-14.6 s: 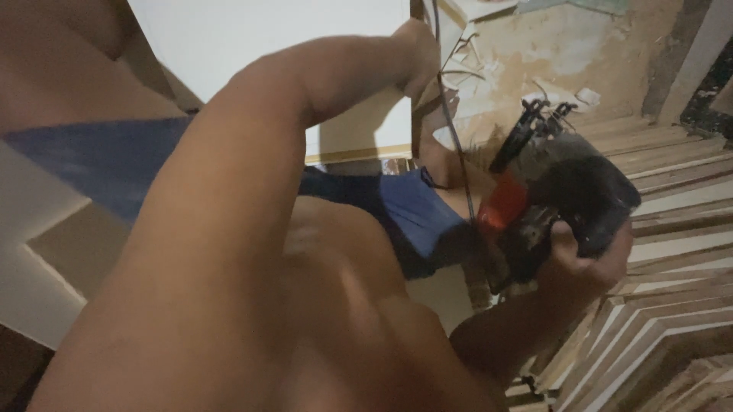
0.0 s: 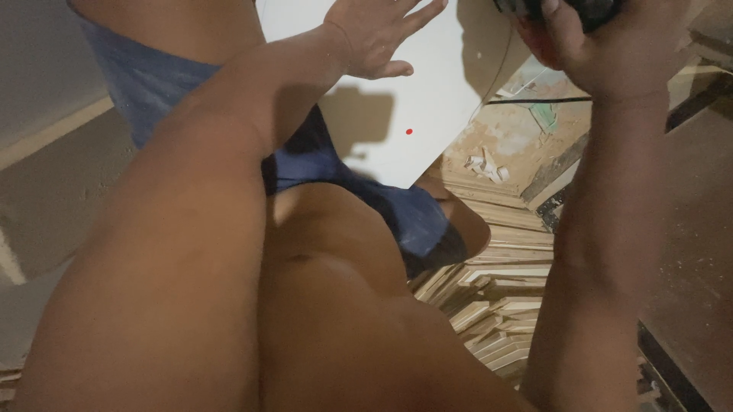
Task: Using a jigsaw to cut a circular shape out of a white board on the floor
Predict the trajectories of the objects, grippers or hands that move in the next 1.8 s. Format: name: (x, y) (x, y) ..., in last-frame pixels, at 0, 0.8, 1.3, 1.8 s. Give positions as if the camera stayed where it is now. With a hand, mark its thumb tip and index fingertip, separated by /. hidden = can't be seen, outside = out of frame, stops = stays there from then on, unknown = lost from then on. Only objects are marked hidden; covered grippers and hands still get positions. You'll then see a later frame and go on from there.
black and red corded jigsaw: (561, 16) (513, 1) (480, 23) outside
white board: (384, 80) (371, 31) (404, 36) (386, 11)
left hand: (409, 73)/(440, 4) (415, 73)/outside (419, 49)/outside outside
right hand: (555, 4)/outside outside outside outside

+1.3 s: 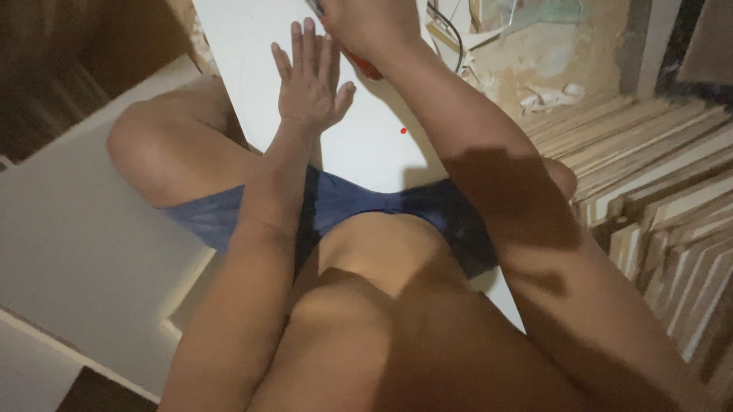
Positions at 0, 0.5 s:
black and red corded jigsaw: (349, 34) outside
left hand: (352, 79)/(327, 31) (202, 33)/(212, 59)

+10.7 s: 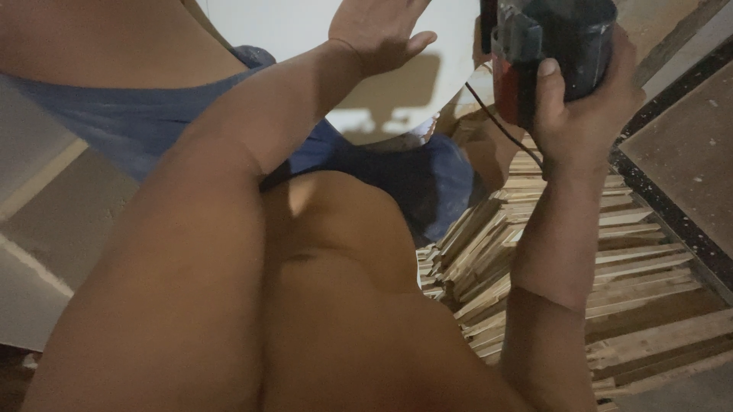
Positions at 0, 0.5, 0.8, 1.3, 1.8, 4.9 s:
black and red corded jigsaw: (547, 51) (550, 42) (555, 36) (560, 24) (566, 14) outside
right hand: (551, 63)/(599, 22) (554, 52)/(606, 7) (561, 41)/outside (562, 30)/outside (569, 16)/outside outside

